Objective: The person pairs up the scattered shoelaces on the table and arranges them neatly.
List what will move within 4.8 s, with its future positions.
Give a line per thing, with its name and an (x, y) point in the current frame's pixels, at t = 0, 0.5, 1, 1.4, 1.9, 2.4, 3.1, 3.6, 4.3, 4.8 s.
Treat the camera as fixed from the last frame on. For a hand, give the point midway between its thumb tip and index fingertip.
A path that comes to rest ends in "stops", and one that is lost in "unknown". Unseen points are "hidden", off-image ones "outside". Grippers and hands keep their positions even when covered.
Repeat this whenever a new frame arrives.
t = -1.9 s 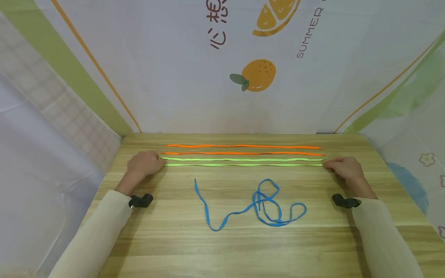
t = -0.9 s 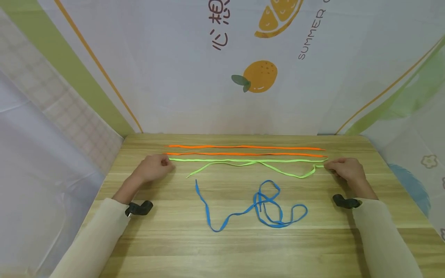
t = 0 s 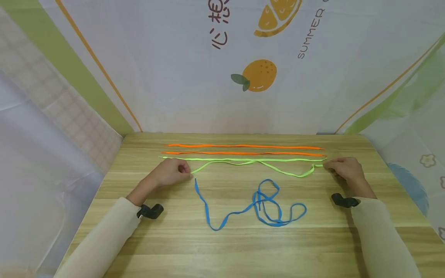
neon green shoelace: (256, 161) (256, 161) (248, 163) (245, 167) stops
left hand: (186, 176) (183, 175) (172, 174) (163, 170) (160, 167) (159, 167) (159, 166) (158, 166) (181, 175) (193, 181)
right hand: (323, 167) (323, 166) (323, 166) (322, 167) (322, 166) (321, 167) (321, 165) (326, 163) (299, 169) (275, 180)

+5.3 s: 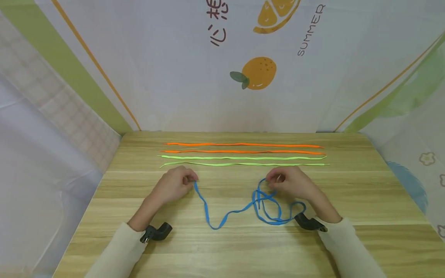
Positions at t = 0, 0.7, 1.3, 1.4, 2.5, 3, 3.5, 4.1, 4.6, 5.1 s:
blue shoelace: (241, 211) (241, 211) (240, 212) (240, 212) (239, 208) (243, 196) (246, 170) (245, 162) (245, 162) (245, 168)
left hand: (190, 184) (189, 187) (185, 183) (183, 182) (175, 184) (170, 179) (162, 172) (156, 164) (156, 163) (156, 167)
right hand: (265, 184) (258, 188) (266, 183) (269, 181) (294, 168) (307, 162) (320, 159) (328, 160) (330, 160) (323, 167)

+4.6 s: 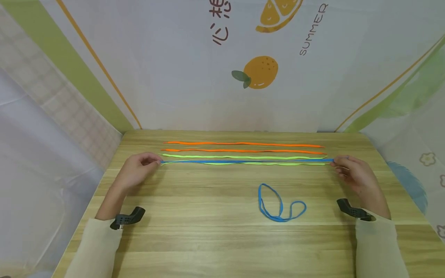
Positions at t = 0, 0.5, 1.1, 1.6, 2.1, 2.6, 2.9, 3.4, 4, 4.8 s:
blue shoelace: (246, 161) (244, 166) (243, 168) (244, 168) (244, 169) (244, 169) (244, 169) (245, 169) (244, 169) (242, 172)
right hand: (331, 160) (324, 167) (322, 168) (321, 170) (322, 170) (323, 171) (324, 171) (324, 171) (326, 170) (327, 164)

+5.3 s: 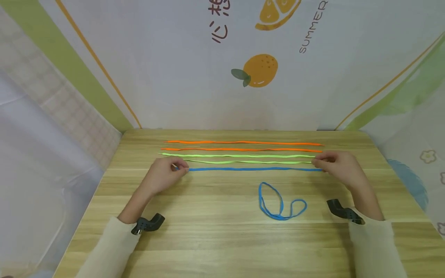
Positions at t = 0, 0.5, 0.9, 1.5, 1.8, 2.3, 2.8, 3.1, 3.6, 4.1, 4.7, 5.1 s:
blue shoelace: (277, 217) (277, 217) (277, 217) (262, 204) (261, 207) (262, 205) (262, 206) (261, 208) (266, 211) (258, 209) (245, 203) (242, 180)
left hand: (184, 170) (218, 185) (248, 186) (268, 187) (264, 189) (251, 185) (247, 188) (247, 189) (236, 189) (218, 184) (184, 172) (165, 166)
right hand: (310, 161) (286, 177) (270, 197) (264, 212) (265, 214) (268, 211) (266, 211) (264, 206) (270, 200) (281, 192) (296, 181) (306, 174)

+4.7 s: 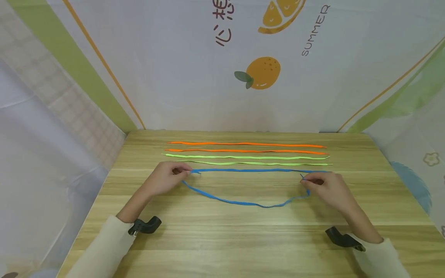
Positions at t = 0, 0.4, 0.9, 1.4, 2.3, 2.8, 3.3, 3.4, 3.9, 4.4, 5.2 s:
blue shoelace: (248, 204) (244, 181) (243, 172) (241, 170) (240, 167) (242, 169) (246, 172) (247, 172) (249, 176) stops
left hand: (187, 173) (168, 166) (158, 162) (155, 159) (152, 159) (150, 162) (157, 171) (158, 171) (162, 176) (164, 180) (165, 179)
right hand: (299, 183) (308, 176) (317, 175) (319, 173) (320, 172) (324, 173) (329, 172) (331, 172) (335, 173) stops

